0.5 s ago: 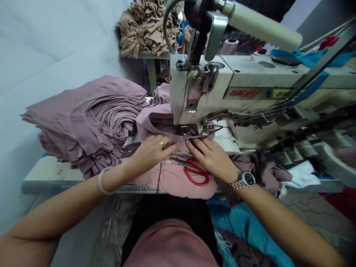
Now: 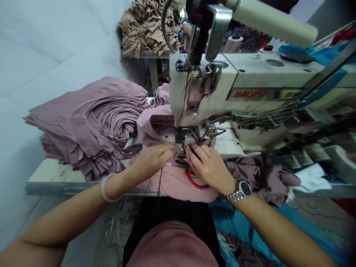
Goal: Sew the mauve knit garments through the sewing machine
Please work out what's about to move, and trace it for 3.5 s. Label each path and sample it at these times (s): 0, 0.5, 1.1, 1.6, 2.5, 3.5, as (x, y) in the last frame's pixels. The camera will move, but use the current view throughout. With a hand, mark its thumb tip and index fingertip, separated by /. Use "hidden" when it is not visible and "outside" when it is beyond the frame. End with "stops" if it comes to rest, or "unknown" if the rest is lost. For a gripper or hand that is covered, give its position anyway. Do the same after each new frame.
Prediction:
left hand: (168, 154)/(176, 152) (172, 155)/(180, 147) (172, 156)/(181, 145) (174, 156)/(181, 146) (174, 155)/(179, 150) (180, 155)/(180, 143)
right hand: (190, 160)/(185, 149) (188, 161)/(183, 150) (187, 160)/(183, 152) (187, 160)/(183, 152) (187, 156)/(182, 151) (187, 144)/(184, 142)

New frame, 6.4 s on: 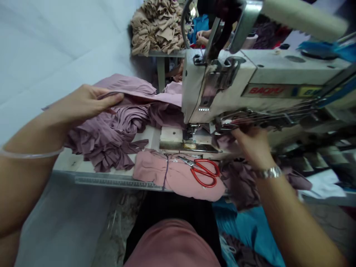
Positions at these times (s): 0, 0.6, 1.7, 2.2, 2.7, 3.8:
mauve knit garment: (161, 99) (166, 118) (165, 120) (164, 119) (164, 117) (165, 115)
left hand: (123, 95)/(120, 100) (174, 149)/(181, 140) (181, 152)/(188, 143) (182, 152)/(188, 141) (182, 149)/(187, 139) (188, 148)/(187, 140)
right hand: (234, 131)/(236, 128) (197, 160)/(197, 146) (193, 154)/(191, 141) (192, 155)/(189, 142) (192, 152)/(189, 139) (195, 146)/(189, 139)

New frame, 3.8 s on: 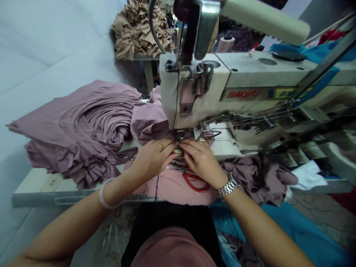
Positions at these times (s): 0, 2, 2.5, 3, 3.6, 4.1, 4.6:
red-handled scissors: (192, 179) (192, 179) (192, 179) (192, 176) (202, 194) (194, 192) (194, 181)
mauve knit garment: (150, 122) (163, 115) (159, 117) (156, 119) (156, 118) (154, 117) (152, 124)
left hand: (177, 155)/(176, 146) (158, 112)/(160, 113) unknown
right hand: (184, 152)/(178, 145) (218, 162)/(219, 158) (211, 161)/(209, 153) (204, 183)/(196, 170) (202, 198)/(196, 180) (188, 200)/(185, 181) unknown

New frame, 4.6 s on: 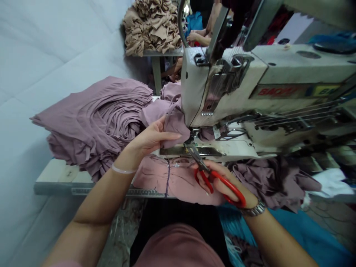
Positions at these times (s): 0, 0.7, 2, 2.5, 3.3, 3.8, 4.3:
red-handled scissors: (211, 180) (215, 161) (216, 160) (219, 161) stops
left hand: (180, 136)/(181, 118) (185, 132)/(190, 131) (183, 130)/(186, 134) (184, 134)/(187, 138) (185, 134)/(188, 134) (186, 141)/(178, 142) (189, 142)/(186, 144)

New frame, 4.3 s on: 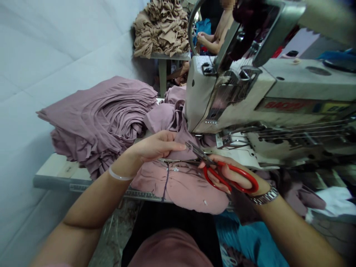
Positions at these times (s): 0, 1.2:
left hand: (190, 148)/(187, 150) (191, 151)/(173, 154)

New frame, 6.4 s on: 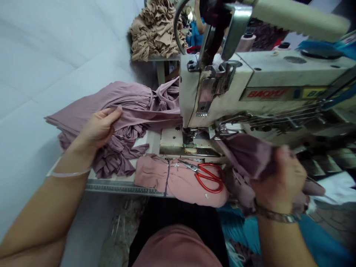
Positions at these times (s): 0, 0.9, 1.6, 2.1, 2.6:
mauve knit garment: (164, 120) (168, 127) stops
left hand: (125, 108)/(127, 113) (179, 155)/(187, 147) stops
right hand: (274, 149)/(257, 153) (197, 159)/(193, 148) (195, 159)/(190, 149) (196, 160)/(190, 151) (194, 159)/(191, 146)

